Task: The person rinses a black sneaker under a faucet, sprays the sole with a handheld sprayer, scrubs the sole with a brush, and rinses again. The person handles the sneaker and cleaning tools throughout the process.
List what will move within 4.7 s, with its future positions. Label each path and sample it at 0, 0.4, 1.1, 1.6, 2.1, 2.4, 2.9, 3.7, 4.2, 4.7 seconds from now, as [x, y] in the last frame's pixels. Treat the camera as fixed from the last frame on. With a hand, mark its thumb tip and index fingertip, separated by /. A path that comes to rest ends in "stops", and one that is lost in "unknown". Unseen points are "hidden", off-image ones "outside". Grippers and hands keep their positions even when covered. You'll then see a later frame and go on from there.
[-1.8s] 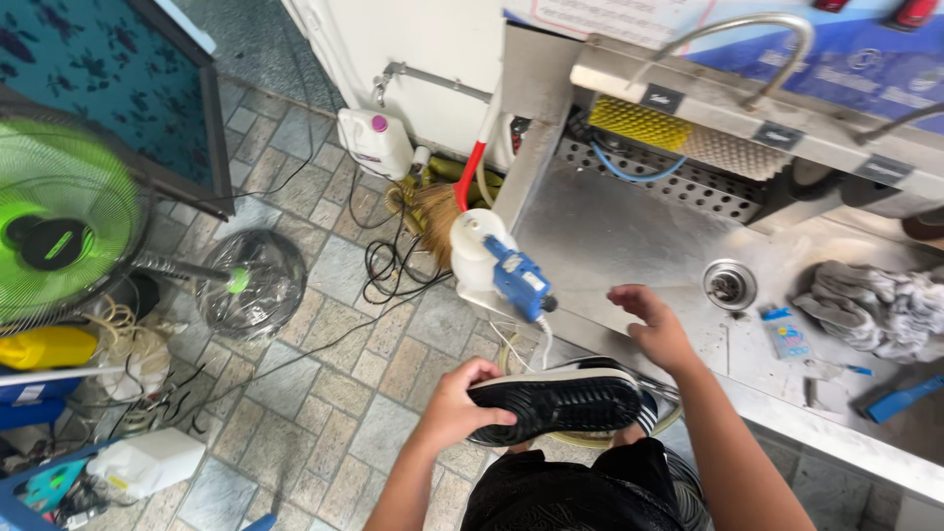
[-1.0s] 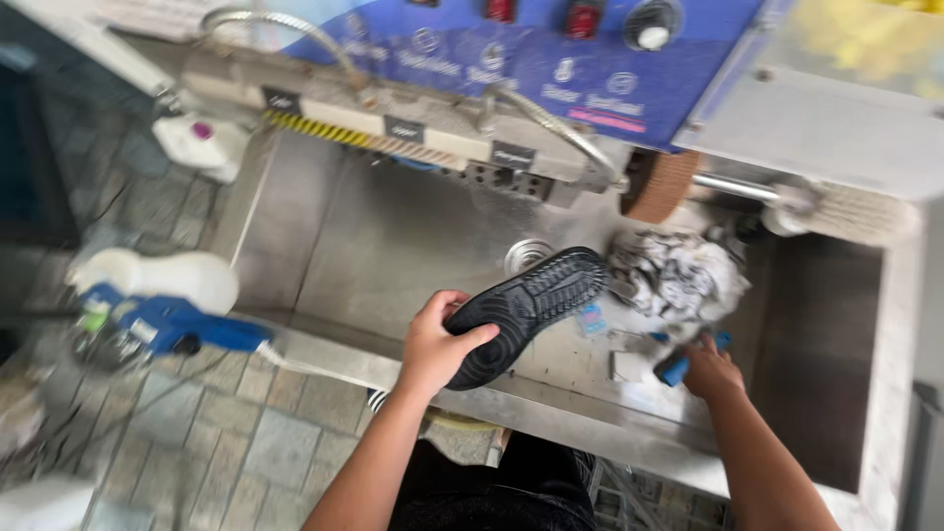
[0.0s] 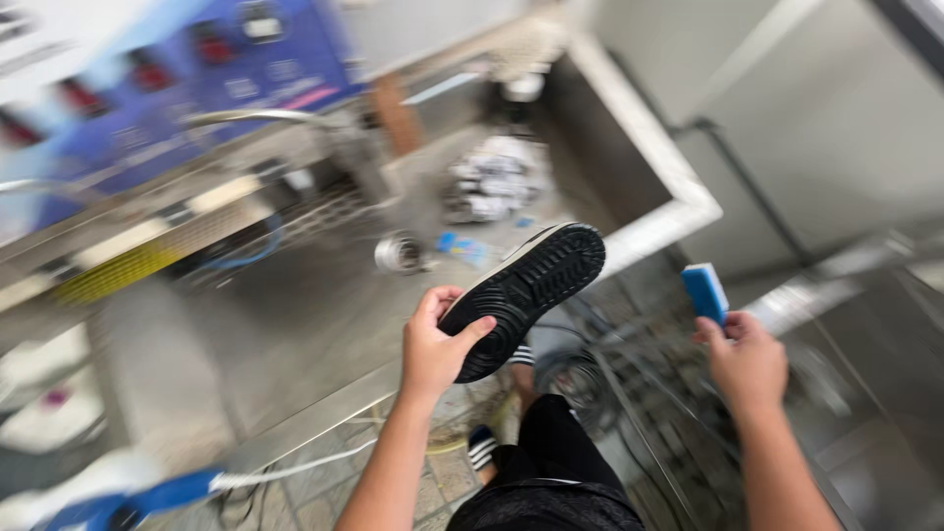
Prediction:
black sneaker with black sole: [521, 295] [727, 390] [887, 431] [858, 427] [845, 346] [844, 343] [838, 343] [817, 342] [831, 339] [837, 338]
blue scrub brush: [706, 296] outside outside outside outside outside outside outside outside outside
left hand: [491, 315]/[465, 294] [695, 392]/[677, 362] [869, 432]/[843, 393] [845, 475]/[842, 384] [819, 386]/[810, 311] [811, 383]/[826, 309] [817, 380]/[812, 312] [807, 382]/[805, 313] [814, 379]/[809, 313] [815, 377]/[807, 311]
right hand: [705, 319]/[721, 323] outside outside outside [905, 402]/[919, 388] [877, 372]/[888, 352] [869, 354]/[881, 333] [858, 355]/[870, 344] [872, 348]/[884, 341] [862, 358]/[877, 339]

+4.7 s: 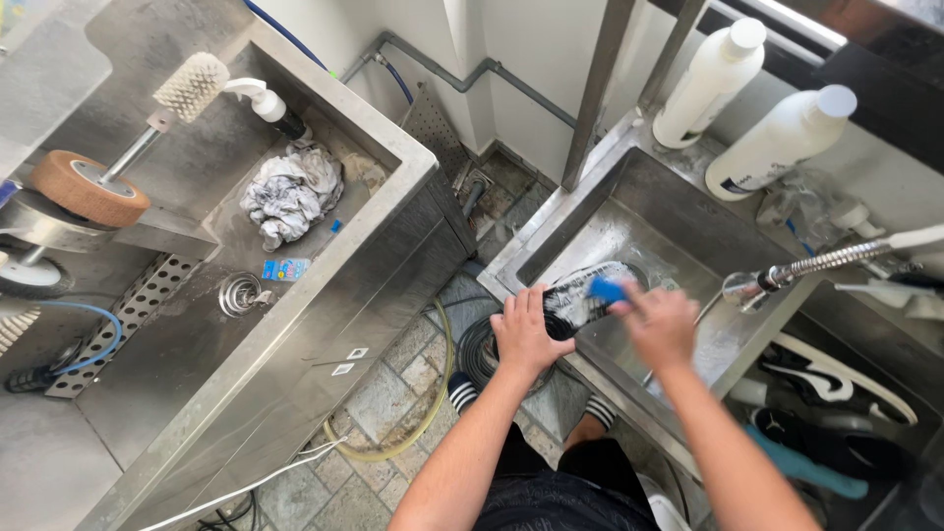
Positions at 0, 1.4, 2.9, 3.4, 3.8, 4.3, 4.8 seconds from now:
blue scrub brush: [609, 292] [604, 289] [577, 302] [607, 281] [630, 275] [576, 316] [623, 288]
left hand: [569, 345]/[540, 286] [573, 341]/[529, 294] [563, 349]/[531, 286] [542, 353]/[517, 284] stops
right hand: [602, 310]/[612, 285] [594, 308]/[617, 293] [585, 316]/[584, 290] [604, 299]/[607, 274] [606, 297]/[617, 275] [597, 322]/[599, 295] [616, 307]/[624, 284]

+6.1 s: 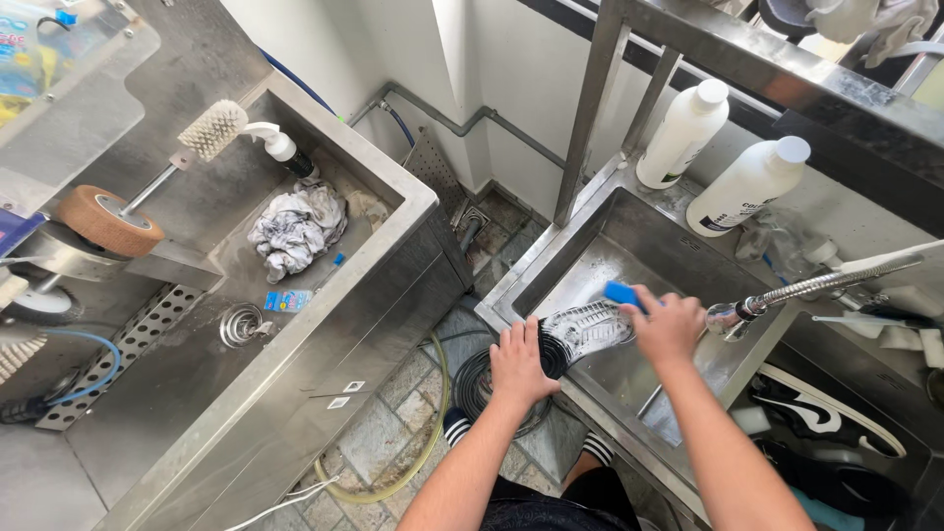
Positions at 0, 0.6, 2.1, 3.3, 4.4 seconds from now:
blue scrub brush: [624, 295] [565, 327] [631, 318] [606, 312] [599, 325]
right hand: [604, 312]/[614, 293] [587, 331]/[593, 309] [614, 340]/[630, 321] [598, 332]/[614, 315] [602, 346]/[608, 318]

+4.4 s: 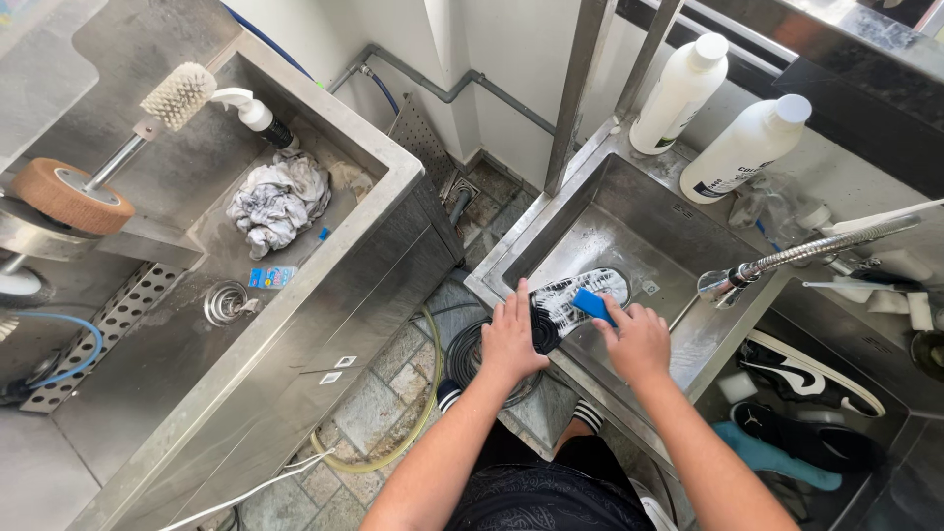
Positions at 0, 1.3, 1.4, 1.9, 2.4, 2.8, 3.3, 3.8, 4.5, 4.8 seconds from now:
black sneaker with black sole: [565, 304] [559, 326] [558, 323] [564, 327] [559, 325] [557, 323] [561, 325] [566, 326] [560, 313] [560, 319]
blue scrub brush: [592, 305] [561, 300] [561, 287] [568, 303] [572, 303] [564, 307] [567, 301] [600, 318] [711, 405] [754, 405]
left hand: [543, 364]/[522, 283] [549, 364]/[532, 296] [550, 364]/[531, 297] [550, 369]/[534, 298] [538, 341]/[521, 304] [553, 367]/[520, 297] [551, 365]/[527, 298] [549, 367]/[527, 301] [536, 353]/[513, 292] [536, 362]/[516, 300]
right hand: [595, 327]/[600, 299] [565, 315]/[572, 295] [562, 303]/[570, 285] [573, 321]/[580, 301] [570, 315]/[584, 298] [561, 319]/[575, 298] [562, 322]/[570, 297] [603, 336]/[613, 314] [714, 423]/[727, 413] [747, 414]/[765, 412]

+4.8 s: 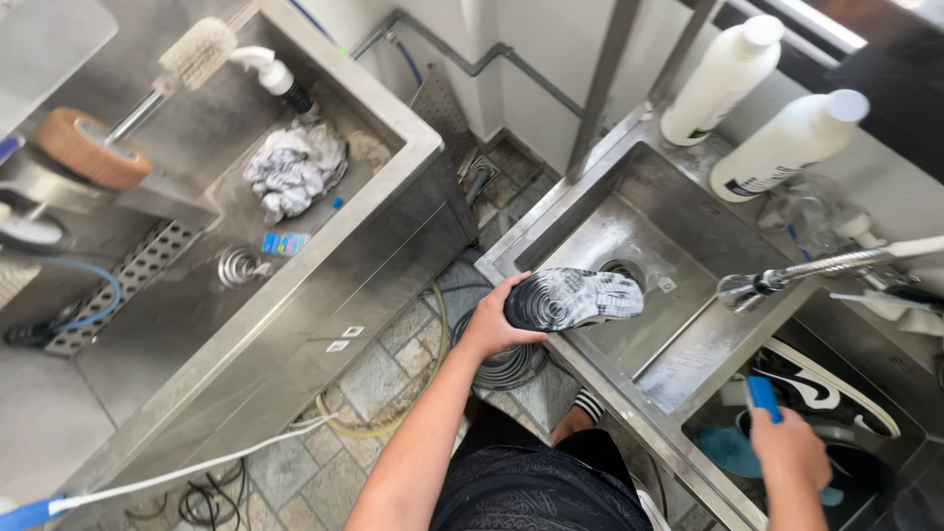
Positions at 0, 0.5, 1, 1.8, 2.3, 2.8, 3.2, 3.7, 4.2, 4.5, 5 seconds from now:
black sneaker with black sole: [572, 298] [569, 296] [552, 307] [560, 305] [570, 300] [562, 314] [565, 309] [576, 303] [571, 304] [576, 304] [556, 311]
blue scrub brush: [763, 397] [543, 310] [557, 275] [550, 292] [541, 329] [555, 300] [570, 289] [540, 325] [567, 323] [538, 324] [567, 282]
right hand: [754, 406]/[772, 405] [557, 316]/[556, 288] [555, 305]/[559, 280] [558, 315]/[563, 289] [550, 331]/[546, 304] [563, 318]/[564, 290] [563, 316]/[574, 291] [552, 330]/[557, 303] [567, 333]/[571, 304] [548, 325]/[555, 297] [556, 312]/[566, 288]

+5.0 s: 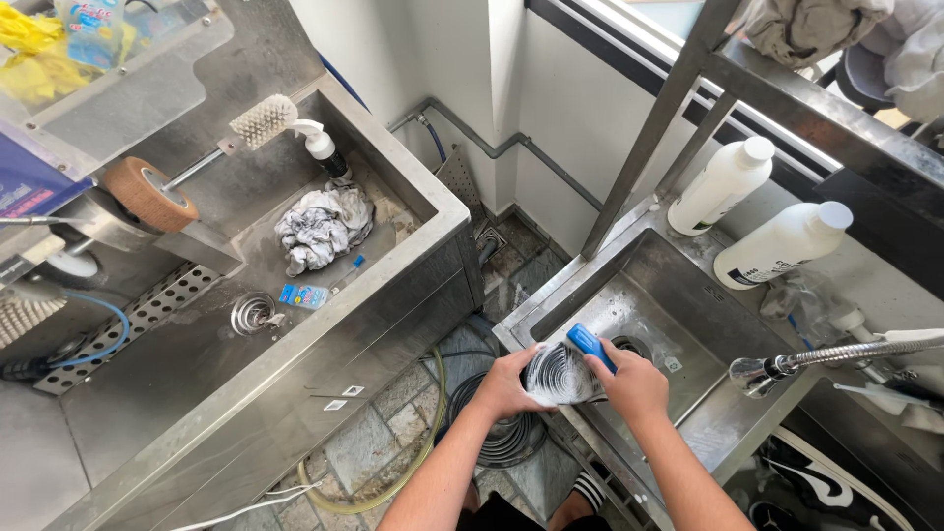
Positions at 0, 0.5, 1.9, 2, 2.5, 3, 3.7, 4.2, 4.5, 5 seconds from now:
black sneaker with black sole: [577, 373] [590, 367] [589, 362] [587, 359] [590, 363] [594, 363] [581, 359] [599, 350] [600, 342] [596, 343]
blue scrub brush: [590, 345] [563, 371] [564, 368] [565, 356] [557, 367] [564, 383] [582, 331] [563, 355] [552, 362] [613, 344]
left hand: [553, 409]/[541, 344] [555, 405]/[543, 342] [551, 404]/[537, 340] [550, 403]/[535, 338] [555, 405]/[542, 340] [552, 406]/[544, 339] [560, 364]/[542, 334] [564, 398]/[543, 326] [563, 389]/[544, 325] [561, 385]/[545, 318]
right hand: [578, 374]/[587, 352] [574, 377]/[588, 359] [570, 383]/[574, 358] [569, 375]/[578, 352] [567, 381]/[569, 355] [574, 396]/[566, 367] [590, 346]/[587, 338] [564, 370]/[575, 345] [560, 378]/[568, 349] [608, 356]/[628, 341]

